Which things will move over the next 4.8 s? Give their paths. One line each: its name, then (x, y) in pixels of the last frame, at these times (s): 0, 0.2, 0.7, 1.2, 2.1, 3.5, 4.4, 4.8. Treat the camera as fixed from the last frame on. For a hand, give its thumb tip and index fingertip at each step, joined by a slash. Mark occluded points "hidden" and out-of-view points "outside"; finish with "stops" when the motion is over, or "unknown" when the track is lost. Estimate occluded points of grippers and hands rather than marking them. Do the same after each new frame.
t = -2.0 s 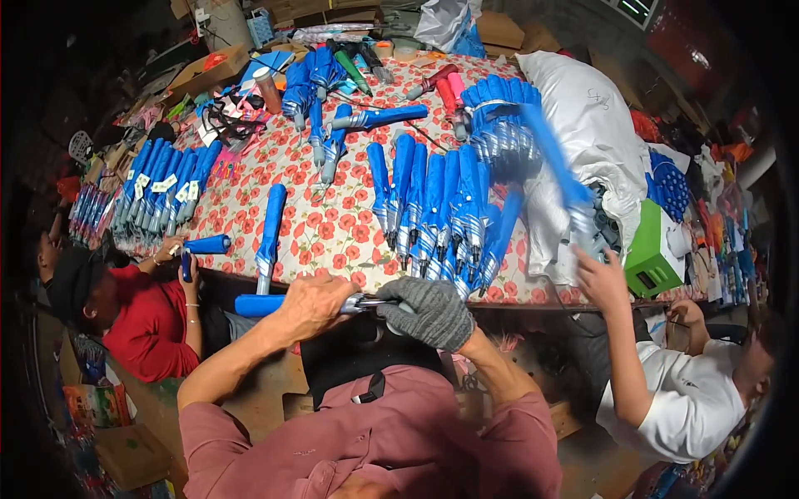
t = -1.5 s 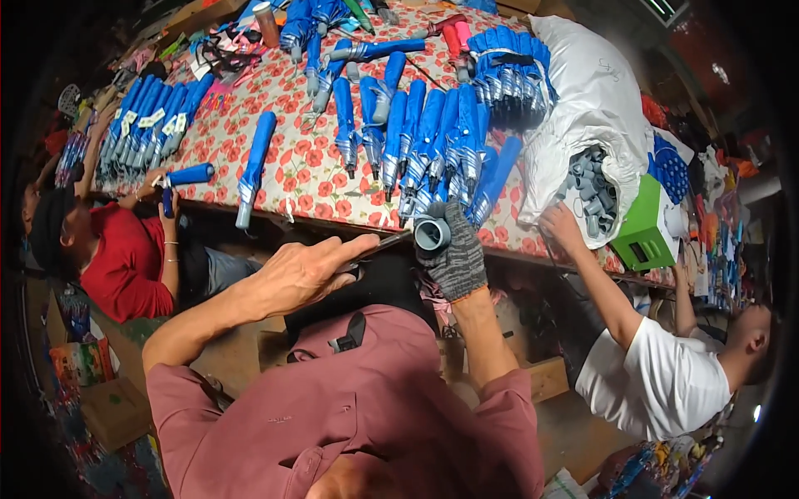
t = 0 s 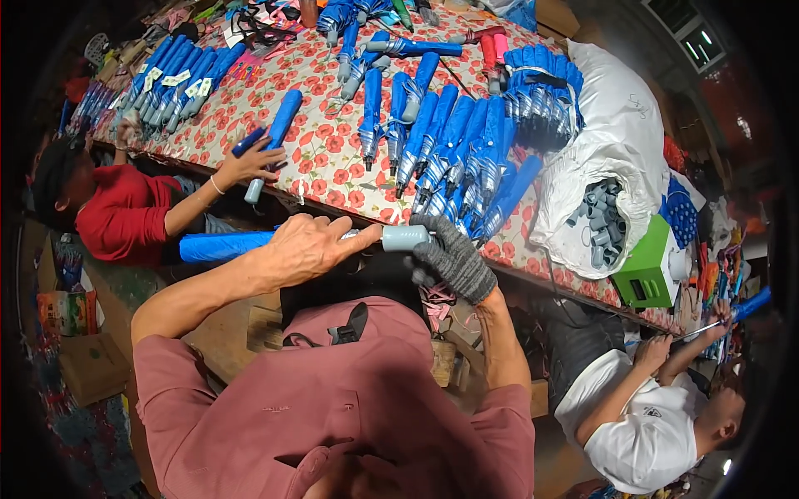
blue folded umbrella: (275, 245) (275, 250) (271, 250) (269, 245) (276, 271) (248, 263) (256, 287) (257, 277)
gray umbrella handle: (404, 237) (400, 243) (397, 240) (397, 243) (393, 283) (375, 273) (385, 296) (379, 290)
left hand: (344, 239)/(376, 221) (346, 244)/(376, 226) (344, 243)/(354, 230) (345, 245)/(354, 234) (334, 288)/(351, 267) (341, 299)/(337, 297) (353, 305)/(339, 297) (352, 304)/(333, 297)
right hand: (418, 237)/(407, 234) (414, 248)/(410, 235) (412, 244)/(407, 228) (408, 250)/(402, 240) (388, 285)/(388, 277) (381, 292)/(385, 261) (381, 312)/(378, 282) (372, 310)/(374, 283)

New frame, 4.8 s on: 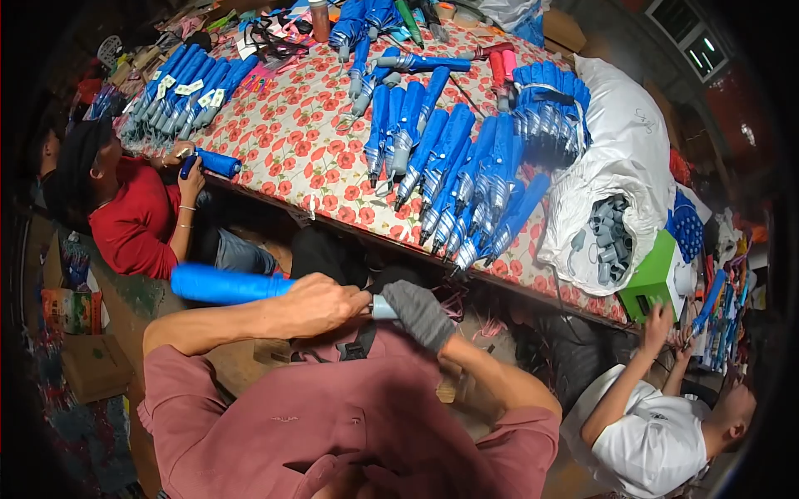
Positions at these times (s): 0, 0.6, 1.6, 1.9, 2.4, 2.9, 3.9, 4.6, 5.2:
blue folded umbrella: (268, 291) (267, 295) (274, 263) (284, 254) (323, 198) (311, 155) (242, 147) stops
gray umbrella handle: (388, 307) (386, 301) (385, 273) (398, 272) (352, 282) (291, 221) (212, 184) stops
blue folded umbrella: (377, 132) (377, 132) (377, 132) (377, 132) (377, 132) (373, 121) (358, 106) (358, 106) (380, 109)
gray umbrella handle: hidden hidden hidden hidden hidden (406, 74) (406, 74) (391, 81) hidden
blue folded umbrella: (431, 97) (431, 97) (431, 97) (431, 97) (431, 97) (431, 97) (352, 136) (293, 136) (306, 139)
blue folded umbrella: (407, 127) (407, 127) (407, 127) (407, 127) (407, 127) (407, 127) (302, 161) (284, 148) (282, 161)
blue folded umbrella: (424, 62) (424, 62) (424, 62) (424, 62) (424, 62) (424, 62) (424, 62) (424, 62) (405, 57)
left hand: (361, 320)/(343, 313) (360, 312)/(350, 311) (360, 282)/(352, 273) (346, 269)/(343, 256) (352, 248)/(356, 243) (351, 175)/(359, 167) (303, 175)/(294, 155) (301, 149)/(301, 129) (370, 143)/(360, 127)
right hand: (381, 326)/(383, 300) (380, 318)/(380, 284) (387, 285)/(382, 259) (404, 281)/(395, 260) (370, 294)/(374, 285) (426, 156)/(433, 153) (347, 133)/(360, 115) (387, 82)/(398, 79) (387, 58)/(384, 55)

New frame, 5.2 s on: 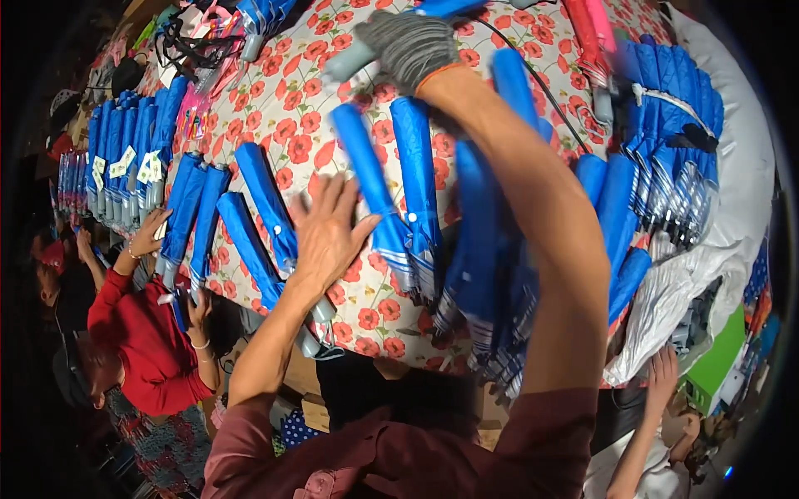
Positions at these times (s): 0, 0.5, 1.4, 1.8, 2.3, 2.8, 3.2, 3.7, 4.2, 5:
blue folded umbrella: (375, 200) (417, 188) (397, 352) (334, 460) outside outside outside outside outside outside
gray umbrella handle: hidden hidden (455, 453) (447, 490) outside outside (435, 497) outside outside outside
blue folded umbrella: (406, 27) (353, 158) stops
left hand: (378, 217)/(355, 183) (340, 308)/(341, 290) (431, 352)/(438, 353) (392, 434)/(400, 436) (378, 480)/(409, 486) (372, 492)/(397, 493) outside outside (400, 497)/(405, 492) (392, 494)/(401, 496)
right hand: (369, 41)/(359, 33) (330, 218)/(313, 203) (438, 402)/(452, 388) (431, 446)/(440, 442) (437, 497)/(451, 454) (418, 483)/(442, 450) (421, 481)/(426, 457) (423, 484)/(424, 471) (437, 478)/(440, 465) (468, 482)/(466, 456)

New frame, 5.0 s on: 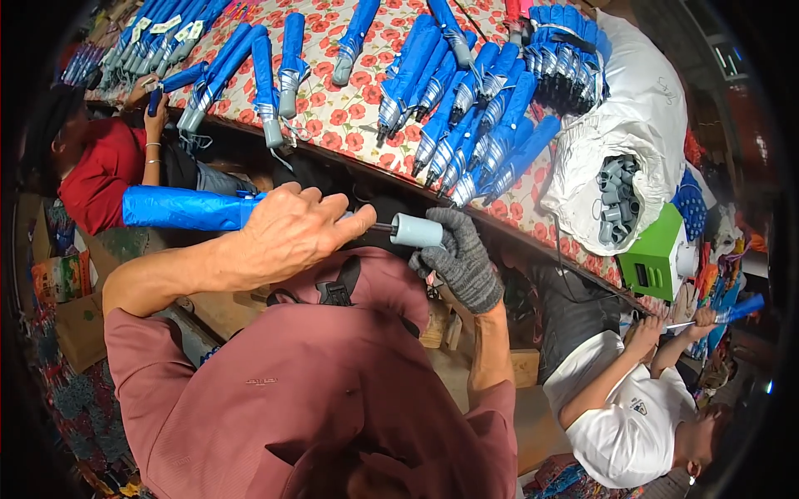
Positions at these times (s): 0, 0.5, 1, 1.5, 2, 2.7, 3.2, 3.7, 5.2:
blue folded umbrella: (243, 213) (254, 211) (265, 211) (255, 227) (249, 248) (258, 217) (267, 237) (266, 224) (290, 124)
gray umbrella handle: (417, 231) (416, 232) (408, 230) (381, 223) (384, 280) (387, 235) (392, 257) (385, 240) (360, 192)
left hand: (341, 225)/(353, 212) (350, 221)/(361, 207) (347, 227)/(355, 214) (348, 264)/(351, 263) (340, 260)/(336, 261) (357, 250)/(349, 245) (373, 244)/(346, 242) (366, 256)/(348, 248) (347, 165)/(345, 161)
right hand: (430, 242)/(423, 214) (427, 238)/(423, 219) (415, 229)/(412, 207) (374, 267)/(388, 216) (366, 280)/(372, 229) (391, 264)/(392, 235) (395, 245)/(404, 221) (394, 253)/(396, 226) (343, 199)/(360, 180)

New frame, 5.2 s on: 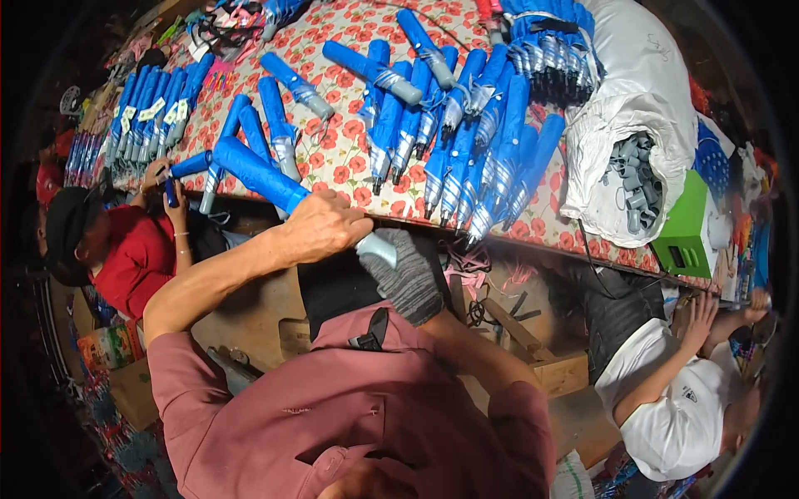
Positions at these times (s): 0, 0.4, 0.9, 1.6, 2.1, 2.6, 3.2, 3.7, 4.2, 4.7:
blue folded umbrella: (293, 200) (293, 141) (280, 137) stops
gray umbrella handle: (377, 249) (294, 209) (291, 205) (288, 199) stops
blue folded umbrella: (426, 49) (426, 49) (424, 47) (328, 114) stops
blue folded umbrella: (372, 72) (372, 72) (364, 69) (312, 100) stops
blue folded umbrella: (387, 128) (387, 128) (387, 128) (387, 128) (400, 138) (400, 161) (406, 157) (395, 163) stops
bunch of blue folded umbrellas: (464, 131) (464, 131) (464, 131) (464, 131) (462, 131) (448, 151) (452, 145) stops
white sack of gray handles: (630, 119) (630, 119) (630, 119) (630, 119) (630, 119) (630, 119) (630, 119) (630, 119) (634, 125) (617, 140)
left hand: (356, 233)/(352, 230) (297, 186)/(303, 178) (377, 70)/(347, 64) (391, 99)/(371, 73) (417, 123)/(399, 89) (408, 145)/(385, 120) (405, 177)/(384, 154) (400, 178)/(381, 154) (363, 167)/(362, 170) (327, 200)/(325, 198)
right hand: (359, 268)/(372, 244) (397, 171)/(409, 149) (431, 77)/(442, 64) (440, 96)/(472, 79) (461, 117)/(473, 93) (424, 185)/(444, 163) (394, 240)/(393, 240) (423, 250)/(420, 246) (612, 137)/(618, 130) (590, 157)/(601, 152)

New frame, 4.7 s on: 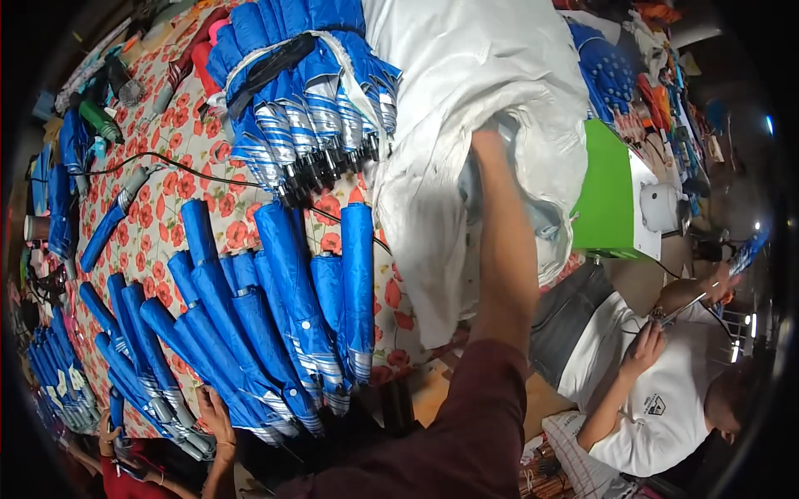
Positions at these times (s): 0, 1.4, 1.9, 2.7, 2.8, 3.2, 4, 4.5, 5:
blue folded umbrella: (227, 374) (227, 374) (237, 383) (230, 496) outside outside outside stops
gray umbrella handle: hidden hidden hidden (353, 487) (342, 497) outside (310, 476) (301, 468) (304, 456)
white sack of gray handles: (481, 137) (526, 235) (477, 241) stops
left hand: (220, 396)/(218, 389) (252, 416)/(245, 399) (276, 419)/(278, 412) outside outside outside outside/(275, 497) (273, 492)/(267, 489) (281, 495)/(278, 495)
right hand: (452, 174)/(465, 153) (386, 300)/(391, 282) (414, 316)/(426, 294) outside/(350, 476) outside/(340, 489) outside (320, 479)/(303, 469) (313, 474)/(294, 458) (323, 471)/(316, 439)

